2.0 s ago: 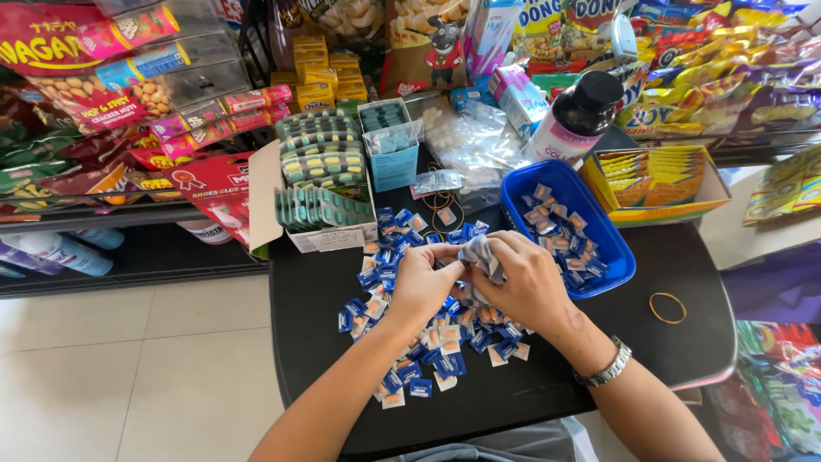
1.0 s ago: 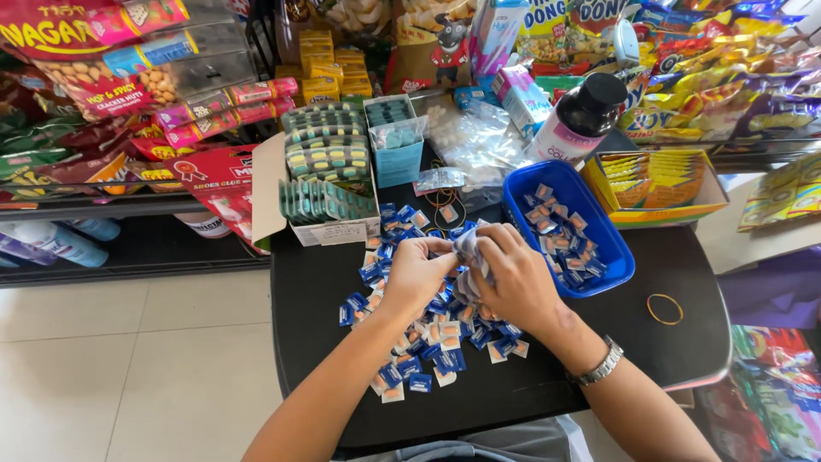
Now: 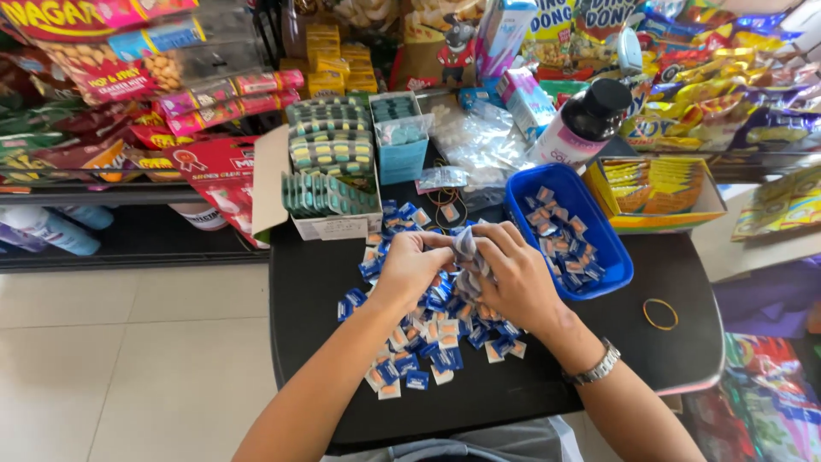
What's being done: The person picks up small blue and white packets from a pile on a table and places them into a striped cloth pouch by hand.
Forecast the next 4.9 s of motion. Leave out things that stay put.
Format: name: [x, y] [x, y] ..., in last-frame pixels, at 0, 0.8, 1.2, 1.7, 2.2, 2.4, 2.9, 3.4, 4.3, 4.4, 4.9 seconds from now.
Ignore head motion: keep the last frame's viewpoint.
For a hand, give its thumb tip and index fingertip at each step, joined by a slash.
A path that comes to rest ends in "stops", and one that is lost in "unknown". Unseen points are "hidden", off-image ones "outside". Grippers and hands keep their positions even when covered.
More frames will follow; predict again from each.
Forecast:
grey and white striped cloth: [470, 261] [492, 254] [495, 250] [489, 251] [488, 251] [485, 253] [499, 252] [500, 256] [621, 229] [599, 225] [477, 269]
small blue and white packets: hidden [459, 237] [465, 240] hidden hidden hidden hidden [460, 225] [509, 214] [499, 224] [476, 248]
left hand: [458, 249]/[463, 246] [456, 239]/[461, 235] [461, 241]/[465, 235] [467, 234]/[468, 225] [465, 236]/[471, 234] [462, 236]/[468, 231] [470, 246]/[475, 241] [448, 229]/[453, 222] [512, 190]/[535, 198] [500, 207]/[529, 206] [442, 264]/[454, 265]
right hand: [479, 267]/[472, 245] [484, 250]/[486, 231] [488, 239]/[487, 229] [481, 245]/[485, 230] [475, 247]/[481, 231] [478, 255]/[482, 238] [489, 241]/[492, 229] [488, 263]/[500, 245] [670, 209]/[668, 184] [609, 204]/[607, 188] [473, 262]/[482, 249]

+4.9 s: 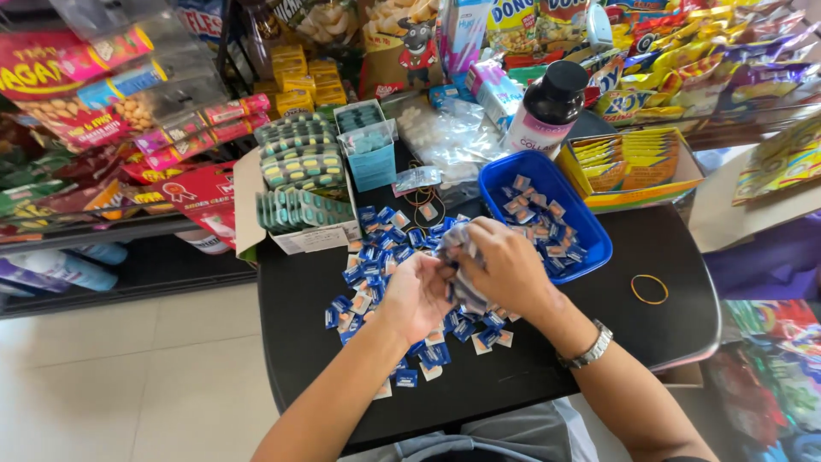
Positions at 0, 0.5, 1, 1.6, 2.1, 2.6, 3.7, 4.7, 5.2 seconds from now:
grey and white striped cloth: [462, 263] [471, 254] [449, 281] [440, 294] [448, 279] [442, 302] [453, 277] [458, 274] [437, 292]
small blue and white packets: [464, 243] [447, 266] [418, 253] [414, 250] hidden hidden [415, 268] [426, 273] [418, 271]
left hand: [433, 261]/[444, 261] [435, 254]/[450, 254] [409, 249]/[430, 228] [404, 241]/[428, 220] [411, 242]/[421, 254] [405, 252]/[411, 259] [407, 253]/[455, 217] [399, 228]/[464, 220] [393, 229]/[455, 218]
right hand: [457, 256]/[465, 243] [461, 244]/[462, 231] [440, 288]/[445, 267] [434, 304]/[437, 280] [434, 287]/[446, 265] [445, 317]/[436, 292] [442, 280]/[447, 262] [446, 269]/[447, 254] [429, 299]/[439, 287]

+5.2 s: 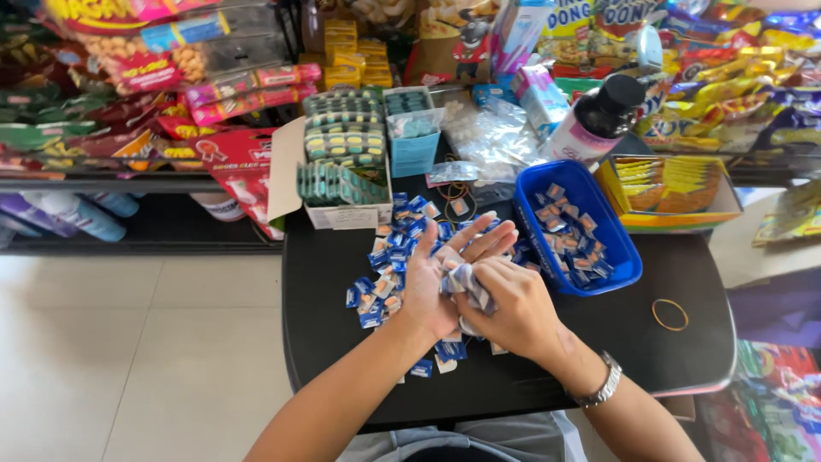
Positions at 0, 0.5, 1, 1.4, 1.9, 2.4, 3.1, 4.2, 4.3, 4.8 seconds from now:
grey and white striped cloth: [467, 287] [664, 234] [675, 220] [670, 218] [670, 222] [656, 228] [650, 230] [525, 249] [530, 245] [514, 248]
left hand: [431, 221]/[492, 218] [484, 188]/[507, 185] [570, 153]/[583, 168] [534, 138]/[561, 167] [584, 169]/[561, 171] [500, 306]/[504, 281] [507, 263]/[497, 252] [496, 241]/[501, 241] [493, 241]/[500, 243] [498, 250]/[502, 251]
right hand: [458, 294]/[470, 283] [702, 223]/[727, 214] [715, 205]/[717, 203] [707, 203]/[709, 202] [699, 207]/[702, 207] [684, 214]/[690, 209] [667, 216]/[673, 211] [511, 239]/[517, 229] [521, 234]/[527, 223] [511, 249]/[516, 230]

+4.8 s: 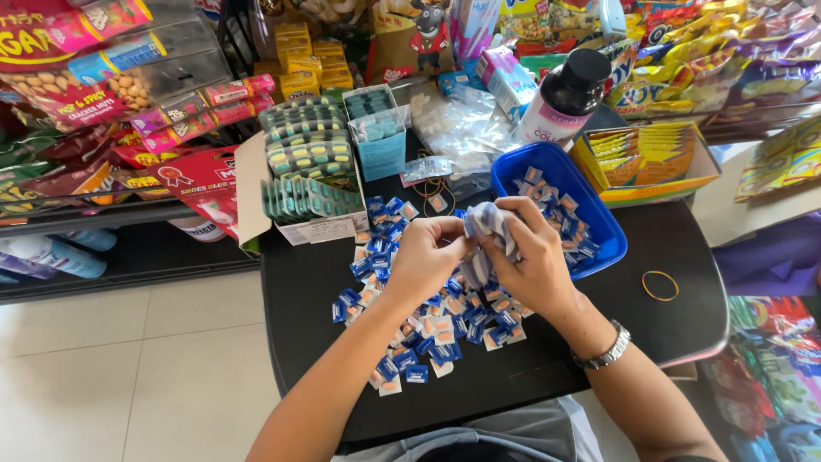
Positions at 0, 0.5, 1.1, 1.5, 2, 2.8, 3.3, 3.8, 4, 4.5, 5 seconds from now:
grey and white striped cloth: [489, 235] [485, 240] [486, 256] [483, 253] [497, 263] [489, 246] [507, 249] [509, 239] [518, 244] [610, 227] [510, 222]
left hand: [475, 237]/[480, 237] [471, 235]/[481, 232] [480, 261]/[485, 258] [476, 252]/[482, 243] [481, 258]/[488, 255] [483, 244]/[478, 232] [487, 250]/[485, 233] [477, 238]/[477, 218] [483, 243]/[480, 230] [532, 225]/[529, 200] [484, 203]/[482, 203]
right hand: [486, 236]/[489, 216] [480, 239]/[488, 218] [486, 258]/[479, 231] [479, 249]/[483, 228] [505, 261]/[493, 241] [480, 241]/[484, 222] [492, 246]/[501, 231] [492, 239]/[501, 223] [504, 247]/[500, 230] [646, 221]/[661, 183] [498, 225]/[506, 197]

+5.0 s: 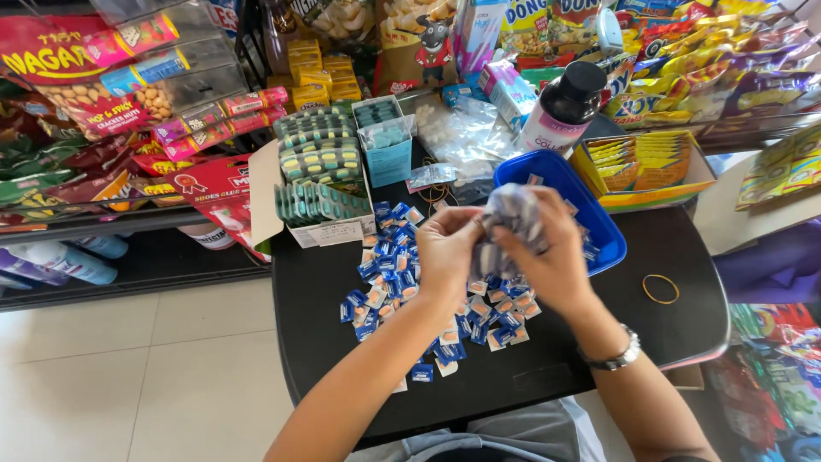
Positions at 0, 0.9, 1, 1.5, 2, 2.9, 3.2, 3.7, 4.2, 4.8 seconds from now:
grey and white striped cloth: [509, 227] [476, 242] [477, 241] [503, 239] [508, 257] [512, 247] [525, 239] [492, 234] [506, 240] [511, 242]
left hand: [485, 211]/[482, 211] [461, 222]/[472, 217] [470, 222]/[475, 219] [484, 225]/[479, 219] [487, 238]/[473, 224] [482, 223]/[484, 214] [483, 225]/[483, 218] [477, 227]/[482, 220] [486, 240]/[490, 237] [491, 231]/[497, 222]
right hand: [498, 230]/[505, 203] [470, 255]/[466, 226] [477, 255]/[473, 227] [499, 235]/[494, 215] [508, 253]/[493, 221] [508, 234]/[504, 219] [519, 221]/[523, 209] [498, 238]/[496, 216] [495, 240]/[503, 226] [501, 241]/[505, 220]

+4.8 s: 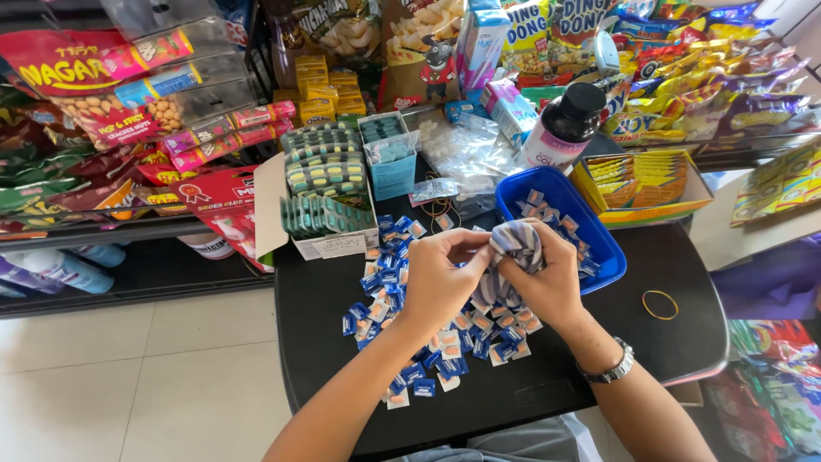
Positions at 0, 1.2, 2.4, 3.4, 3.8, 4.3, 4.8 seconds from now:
grey and white striped cloth: [509, 257] [509, 256] [509, 259] [507, 254] [506, 265] [513, 365] [529, 366]
small blue and white packet: hidden hidden hidden [488, 236] [492, 236] [539, 213] hidden
left hand: [490, 246]/[496, 237] [491, 245]/[490, 236] [488, 255]/[486, 227] [480, 241]/[478, 228] [485, 241]/[483, 229] [528, 206]/[526, 199] [483, 249]/[473, 223]
right hand: [500, 256]/[503, 235] [503, 258]/[507, 233] [497, 271]/[502, 241] [498, 250]/[506, 233] [507, 246]/[504, 241] [511, 369]/[507, 348] [527, 372]/[508, 353]

